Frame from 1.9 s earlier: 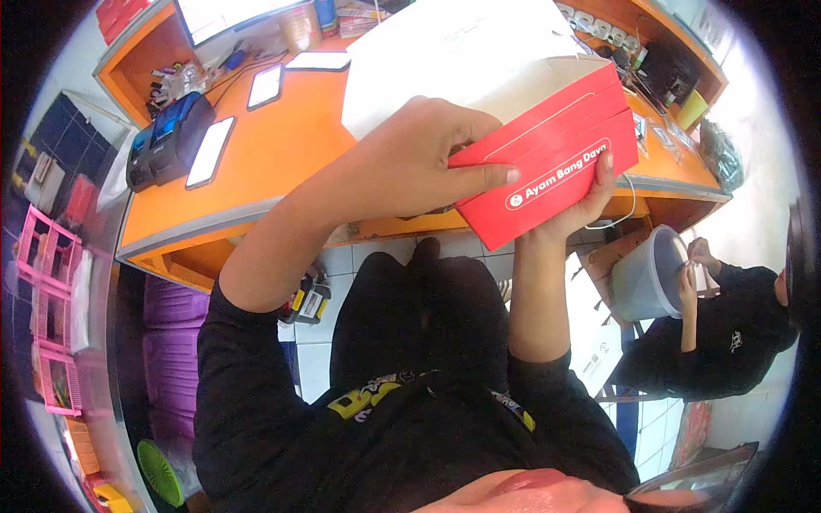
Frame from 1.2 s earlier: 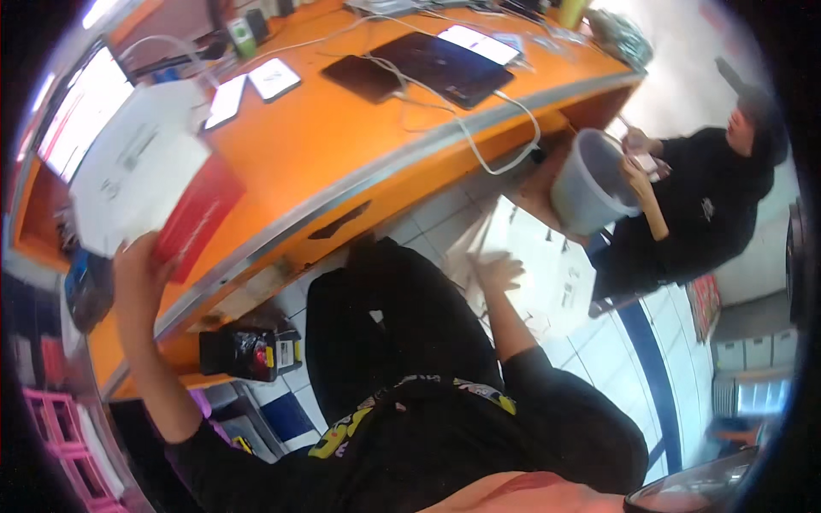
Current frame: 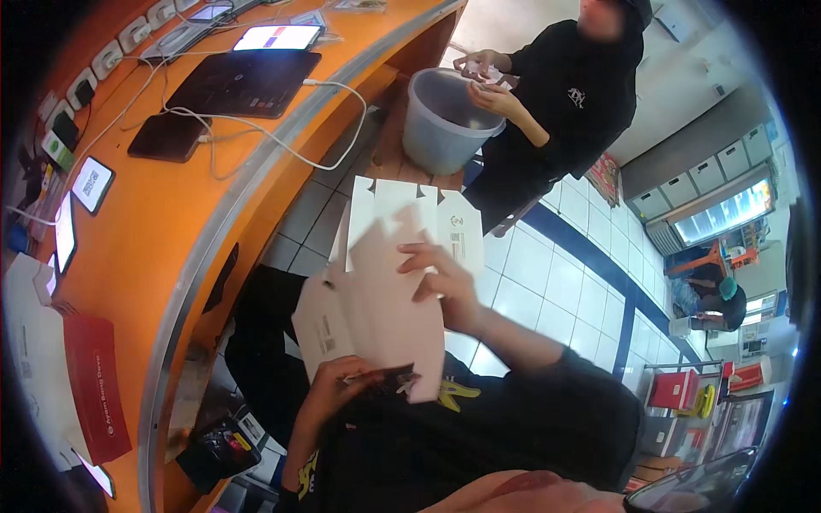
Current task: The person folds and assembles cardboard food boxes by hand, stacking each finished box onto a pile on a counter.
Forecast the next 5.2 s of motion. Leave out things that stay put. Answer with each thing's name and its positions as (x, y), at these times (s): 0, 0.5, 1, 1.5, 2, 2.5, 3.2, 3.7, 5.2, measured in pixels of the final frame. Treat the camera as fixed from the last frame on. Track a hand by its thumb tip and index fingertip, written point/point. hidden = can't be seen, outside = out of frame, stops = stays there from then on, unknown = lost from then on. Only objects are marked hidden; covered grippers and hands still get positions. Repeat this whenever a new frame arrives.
red and white cardboard food box: (385, 308) (358, 309) (361, 331) (327, 351) (249, 361) (245, 348) (307, 321) (325, 318) (310, 300)
left hand: (374, 382)/(374, 377) (364, 362)/(370, 349) (369, 350)/(375, 355) (342, 398)/(334, 381) (244, 379)/(222, 364) (256, 358)/(237, 345) (368, 351)/(368, 330) (365, 373)/(373, 350) (290, 355)/(269, 330)
right hand: (407, 307)/(428, 300) (360, 371)/(342, 349) (380, 334)/(376, 316) (325, 381)/(314, 371) (319, 396)/(290, 382) (295, 359)/(268, 357) (312, 329)/(269, 255) (371, 304)/(330, 276) (322, 269)/(323, 267)

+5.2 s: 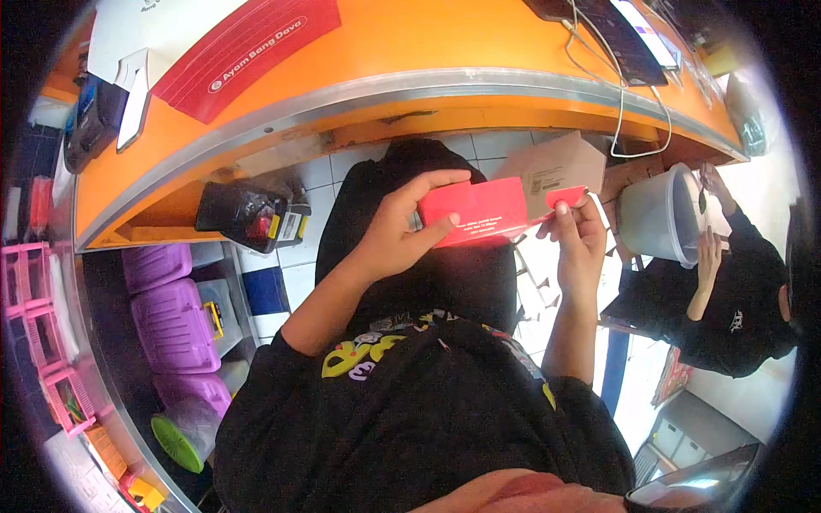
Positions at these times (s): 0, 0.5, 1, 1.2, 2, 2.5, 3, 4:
red and white cardboard food box: (507, 205) (486, 224) (487, 207) (481, 240) (467, 251) (476, 265) (595, 289) outside
left hand: (458, 221)/(466, 186) (456, 237)/(477, 216) (455, 223)/(415, 142) (459, 255)/(444, 186) (453, 245)/(436, 220) (467, 257)/(451, 234) (445, 242)/(454, 204) outside
right hand: (554, 201)/(552, 199) (494, 236)/(495, 215) (549, 227)/(527, 230) (552, 235)/(547, 214) (498, 248)/(509, 245) (553, 237)/(515, 228) (662, 441)/(650, 396) unknown

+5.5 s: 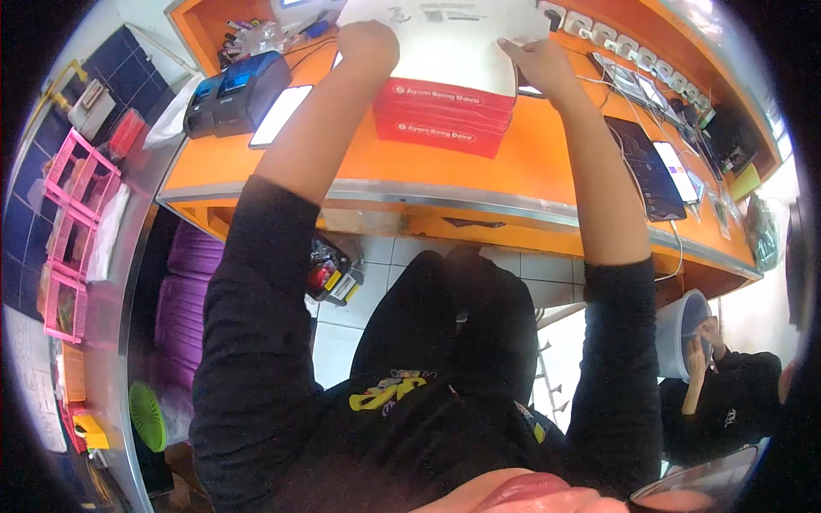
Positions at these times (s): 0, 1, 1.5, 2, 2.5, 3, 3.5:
red and white cardboard food box: (446, 64) (458, 88) (428, 79) stops
red and white cardboard food box: (561, 359) (561, 359) (561, 359) (561, 359) (590, 373) (632, 369) (506, 335)
left hand: (388, 45)/(381, 43) (503, 67)/(485, 80) (392, 91)/(398, 77) (348, 51)/(352, 44) (471, 353)/(476, 355) (472, 357)/(477, 353) (484, 367)/(489, 357)
right hand: (505, 48)/(515, 64) (509, 73)/(507, 71) (503, 87)/(488, 70) (598, 250)/(612, 250) (564, 332)/(565, 341) (636, 370)/(635, 369) (577, 365)/(573, 355)

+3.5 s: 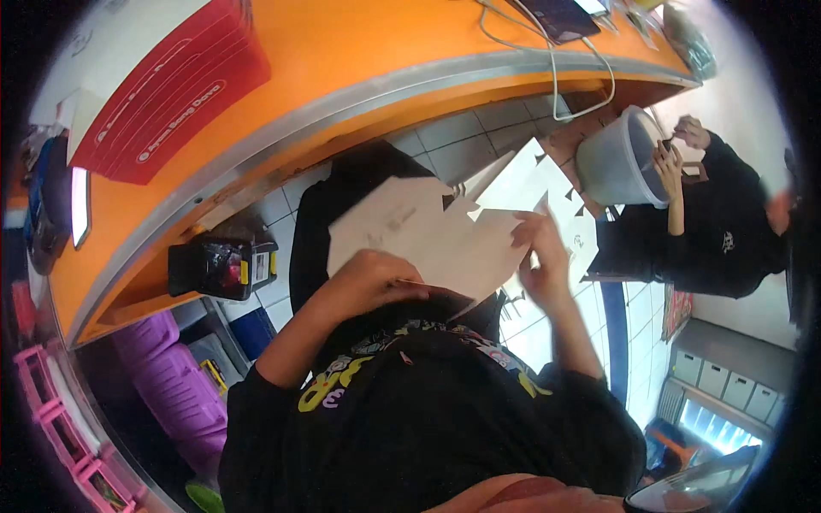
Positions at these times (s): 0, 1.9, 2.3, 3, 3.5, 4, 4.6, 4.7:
red and white cardboard food box: (430, 244) (376, 195) (364, 193) (401, 215) (423, 210) (411, 226) (386, 234) (390, 235)
left hand: (420, 301)/(420, 287) (360, 214)/(346, 182) (354, 199)/(332, 172) (409, 231)/(406, 200) (417, 273)/(444, 270) (412, 294)/(436, 288) (376, 210)/(376, 182) (381, 214)/(381, 186)
right hand: (530, 249)/(519, 244) (412, 267)/(414, 247) (413, 232)/(408, 210) (418, 246)/(425, 232) (468, 199)/(490, 155) (488, 218)/(490, 180) (445, 277)/(446, 243) (438, 277)/(430, 243)

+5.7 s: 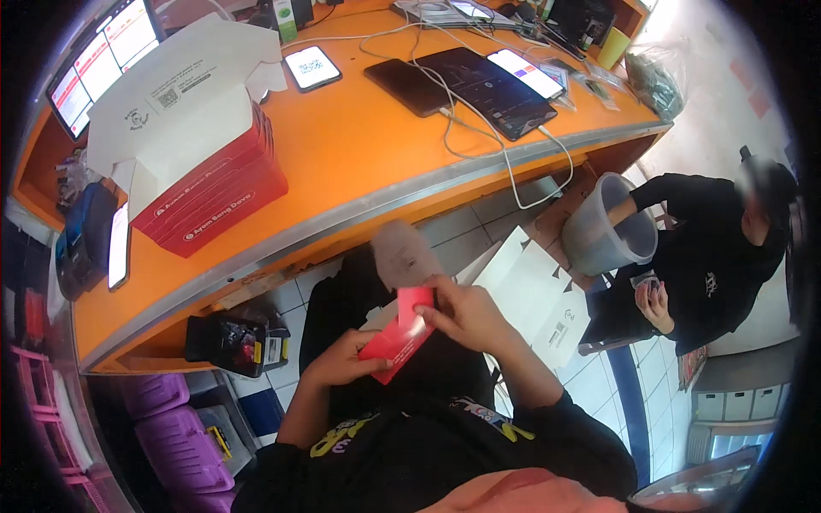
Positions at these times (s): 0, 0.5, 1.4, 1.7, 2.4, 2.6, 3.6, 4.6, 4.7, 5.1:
red and white cardboard food box: (400, 321) (400, 325) (379, 321) (382, 321) (418, 330) (407, 335) (419, 346) (201, 106) (192, 125) (184, 115)
left hand: (389, 365)/(396, 349) (375, 335)/(375, 318) (365, 343)/(363, 319) (371, 342)/(365, 311) (400, 342)/(377, 295) (390, 332)/(368, 297) (352, 362)/(386, 369) (109, 144)/(105, 128) (111, 151)/(109, 141) (120, 126)/(119, 133)
right hand: (428, 306)/(428, 290) (416, 315)/(431, 299) (403, 327)/(401, 312) (395, 336)/(400, 326) (474, 321)/(473, 300) (444, 330)/(452, 310) (461, 459)/(463, 434) (239, 63)/(222, 25) (225, 69)/(228, 48) (224, 48)/(243, 60)

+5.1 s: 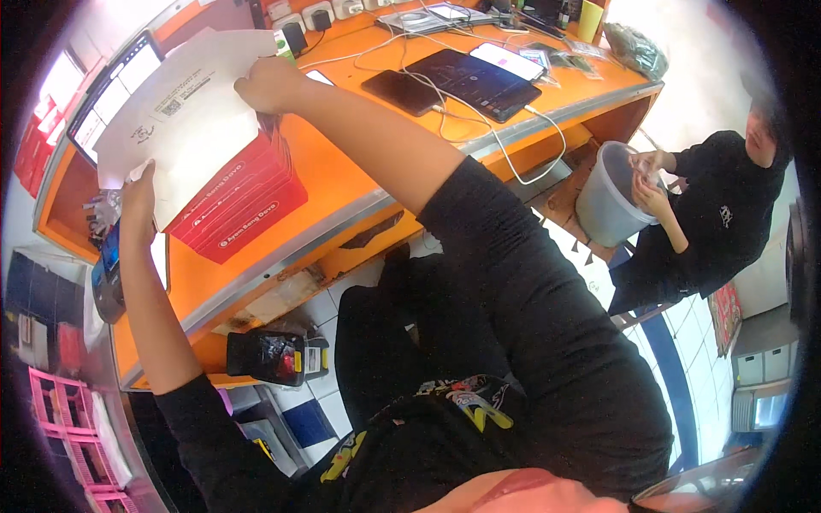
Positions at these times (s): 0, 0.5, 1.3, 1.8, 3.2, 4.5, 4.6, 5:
red and white cardboard food box: (584, 267) (584, 267) (584, 267) (584, 267) (571, 281) (444, 305) (442, 307) (433, 301)
left hand: (150, 160)/(148, 168) (166, 173)/(155, 178) (181, 176)/(168, 179) (162, 180)/(151, 196) (437, 345)/(444, 344) (417, 354)/(425, 351) (422, 361)/(432, 358) (424, 362)/(433, 353)
right hand: (235, 85)/(253, 93) (242, 97)/(260, 93) (251, 97)/(256, 97) (280, 99)/(294, 93) (528, 278)/(531, 278) (504, 328)/(498, 329) (496, 334)/(492, 333) (457, 319)/(450, 309)

